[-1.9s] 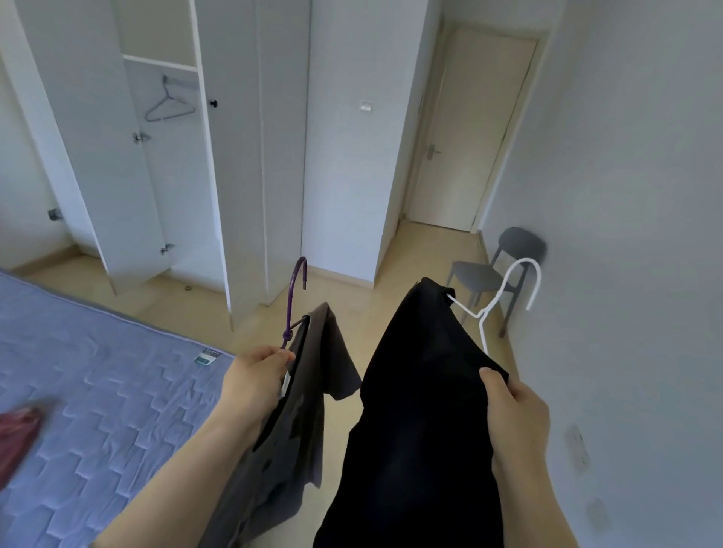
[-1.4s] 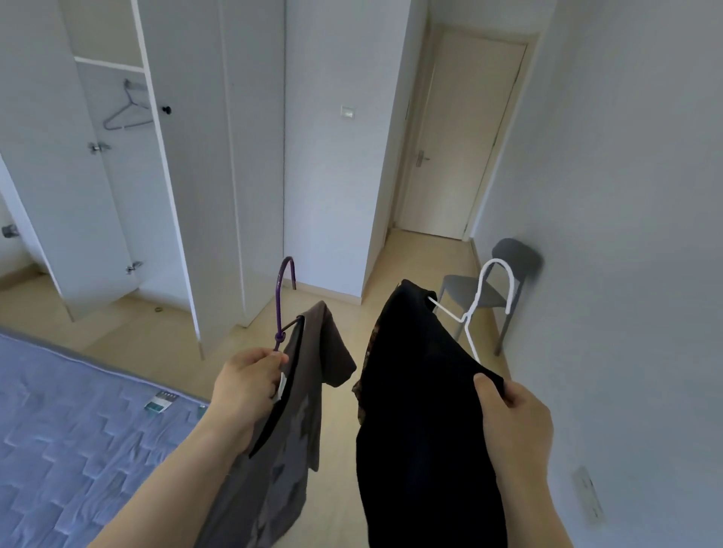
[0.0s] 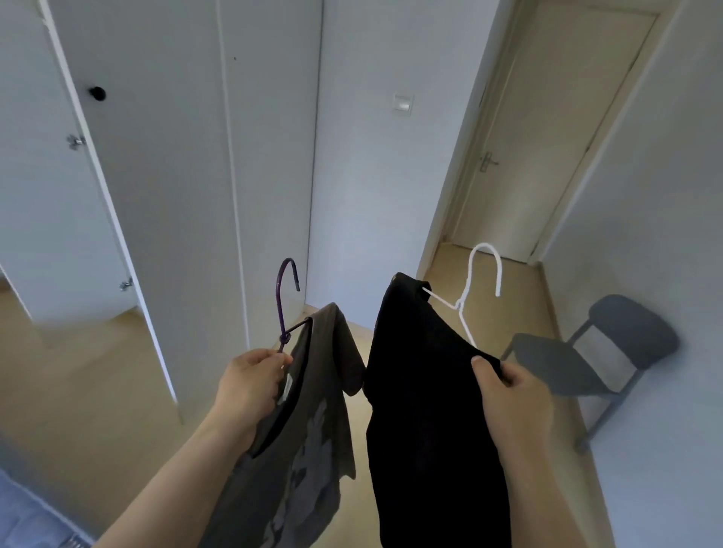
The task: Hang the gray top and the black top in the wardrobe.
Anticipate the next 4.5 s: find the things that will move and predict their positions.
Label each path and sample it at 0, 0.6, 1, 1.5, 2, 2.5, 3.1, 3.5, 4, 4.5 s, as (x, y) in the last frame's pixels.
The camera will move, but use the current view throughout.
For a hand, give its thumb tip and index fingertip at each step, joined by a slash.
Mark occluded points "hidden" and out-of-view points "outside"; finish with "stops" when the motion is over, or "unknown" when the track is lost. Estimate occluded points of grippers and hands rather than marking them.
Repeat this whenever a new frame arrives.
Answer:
gray top on a dark purple hanger: (299, 441) (237, 354) (174, 352) (33, 394) outside outside outside (8, 196) (55, 168) (91, 148)
black top with patterned sleeves on a white hanger: (435, 424) (329, 301) (259, 267) (122, 277) (15, 269) (5, 221) (27, 186) (63, 172) (92, 153) (118, 145)
left hand: (282, 359)/(293, 362) (217, 284)/(228, 287) (144, 277)/(156, 278) outside outside outside outside outside/(2, 153) (55, 131)/(54, 134) (105, 122)/(101, 125)
right hand: (479, 358)/(483, 389) (348, 248)/(357, 267) (261, 221)/(280, 235) (105, 226)/(127, 239) (21, 218)/(44, 221) (10, 185)/(24, 187) (51, 157)/(56, 159) (88, 147)/(91, 148) (116, 134)/(115, 136) (143, 129)/(138, 132)

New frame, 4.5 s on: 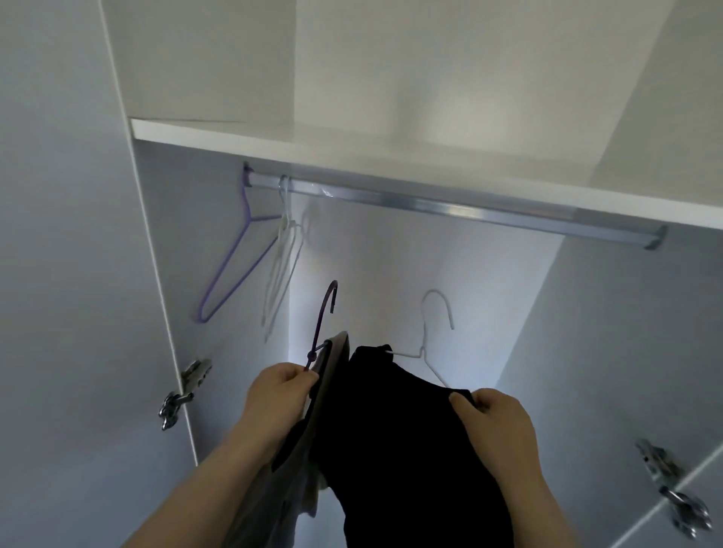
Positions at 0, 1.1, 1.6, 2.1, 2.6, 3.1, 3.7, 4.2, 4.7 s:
gray top on a dark purple hanger: (291, 469) (325, 330) (319, 319) (311, 338) (321, 362) (321, 362) (321, 362) (321, 362) (322, 343)
black top with patterned sleeves on a white hanger: (409, 463) (430, 377) (426, 379) (424, 383) (430, 384) (423, 389) (410, 385) (393, 386) (405, 377)
left hand: (313, 376)/(315, 394) (332, 243)/(337, 250) (329, 225)/(335, 227) (316, 243)/(316, 249) (377, 308)/(367, 280) (387, 319)/(374, 323) (404, 309)/(372, 325) (395, 322)/(397, 336) (319, 294)/(318, 275)
right hand: (457, 396)/(478, 424) (466, 334)/(479, 352) (464, 334)/(477, 351) (462, 335)/(473, 353) (459, 338)/(479, 358) (459, 328)/(468, 337) (461, 315)/(467, 300) (425, 304)/(413, 307) (420, 298)/(416, 304)

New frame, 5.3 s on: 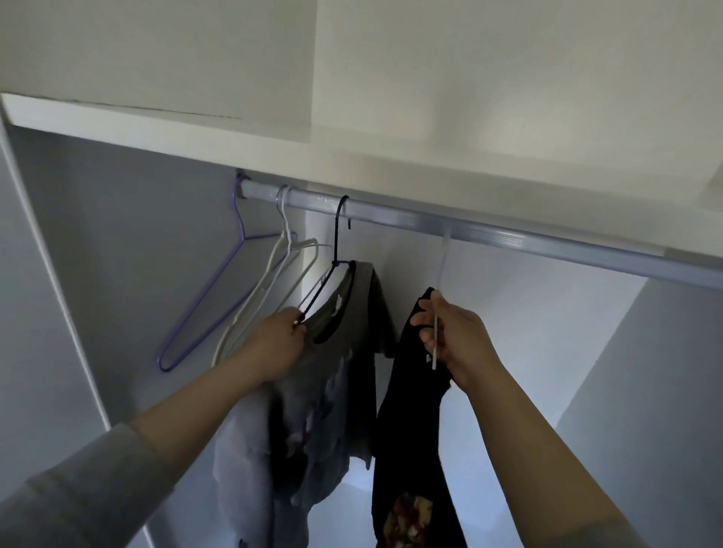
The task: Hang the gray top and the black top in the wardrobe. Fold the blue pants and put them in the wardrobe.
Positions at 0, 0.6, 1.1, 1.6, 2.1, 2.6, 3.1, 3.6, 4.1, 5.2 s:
gray top on a dark purple hanger: (307, 401) (286, 415) (286, 409) (297, 406) (301, 425) (304, 401) (304, 401) (304, 401) hidden hidden
black top with patterned sleeves on a white hanger: (412, 435) (381, 396) (365, 406) (378, 415) (382, 429) (380, 448) (380, 448) (380, 448) hidden hidden
left hand: (300, 322)/(301, 318) (301, 324)/(310, 326) (301, 324)/(314, 327) (304, 323)/(316, 331) (316, 352)/(310, 330) (322, 450)/(323, 432) outside unknown
right hand: (431, 291)/(414, 308) (411, 239)/(394, 254) (394, 254)/(384, 268) (394, 291)/(388, 294) (403, 339)/(410, 315) (414, 433)/(414, 412) outside unknown

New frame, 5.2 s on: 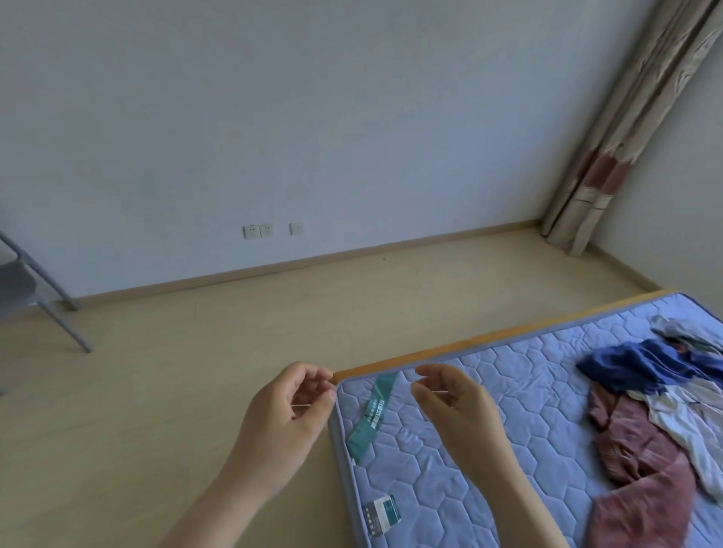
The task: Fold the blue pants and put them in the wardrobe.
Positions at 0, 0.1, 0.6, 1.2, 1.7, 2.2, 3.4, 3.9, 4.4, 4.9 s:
left hand: (329, 395)/(333, 386) (327, 370)/(329, 359) (269, 258)/(270, 248) (301, 186)/(302, 180) (370, 169)/(372, 165) (424, 164)/(427, 160) (584, 196)/(588, 191) (635, 215)/(639, 213) (683, 244)/(687, 244) (709, 273)/(710, 277)
right hand: (416, 385)/(414, 373) (402, 365)/(401, 354) (322, 264)/(322, 257) (341, 197)/(341, 190) (402, 187)/(404, 183) (438, 183)/(442, 181) (586, 222)/(591, 220) (633, 244)/(638, 244) (679, 276)/(685, 276) (680, 294)/(682, 297)

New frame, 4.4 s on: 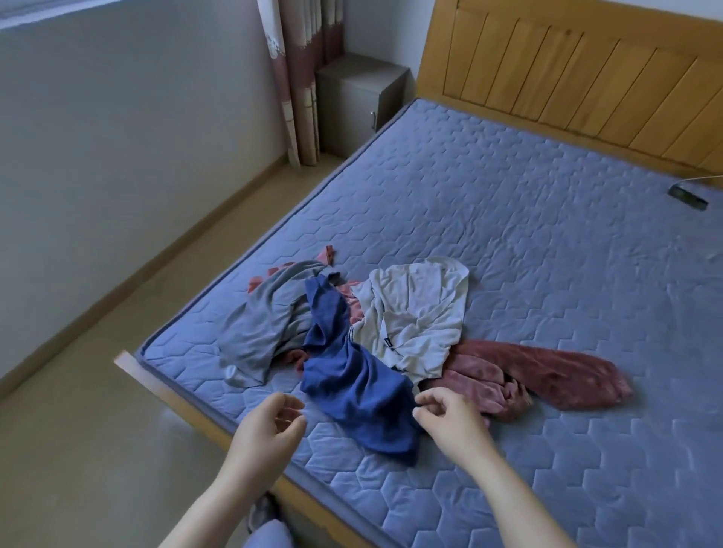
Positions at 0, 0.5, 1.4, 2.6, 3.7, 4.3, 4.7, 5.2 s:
blue pants: (354, 379) (354, 379) (347, 372) (375, 269) (370, 195) (382, 190) (411, 223) (407, 211)
left hand: (303, 417)/(304, 412) (269, 351)/(271, 349) (281, 367)/(283, 366) (348, 266)/(339, 256) (400, 43)/(386, 78) (360, 66)/(338, 94) (381, 132)/(377, 119) (375, 110)/(387, 81)
right hand: (414, 412)/(413, 404) (364, 391)/(363, 386) (338, 398)/(347, 393) (407, 194)/(390, 182) (423, 192)/(432, 176) (467, 123)/(458, 137) (475, 45)/(465, 44) (453, 3)/(447, 3)

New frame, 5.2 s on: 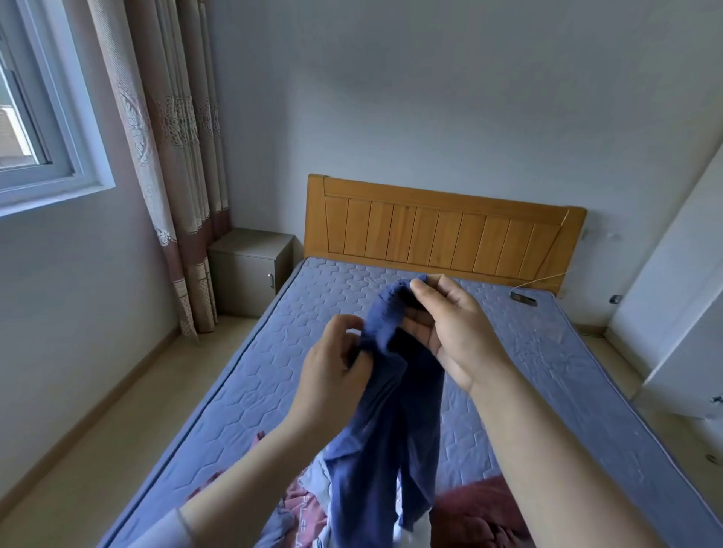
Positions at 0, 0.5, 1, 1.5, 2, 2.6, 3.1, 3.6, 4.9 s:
blue pants: (390, 418) (355, 425) (334, 410) (365, 401) (381, 380) (390, 372) (416, 327) (424, 318) (431, 339)
left hand: (359, 353)/(368, 334) (361, 334)/(375, 301) (349, 276)/(366, 280) (301, 277)/(309, 282) (302, 256)/(313, 262) (317, 258)/(288, 262) (340, 180)/(324, 185) (348, 182)/(338, 182) (419, 226)/(428, 246)
right hand: (411, 283)/(410, 286) (401, 352)/(410, 304) (383, 345)/(390, 361) (468, 297)/(461, 296) (505, 282)/(486, 289) (504, 265)/(522, 269) (539, 210)/(537, 201) (567, 206)/(564, 194) (458, 220)/(439, 233)

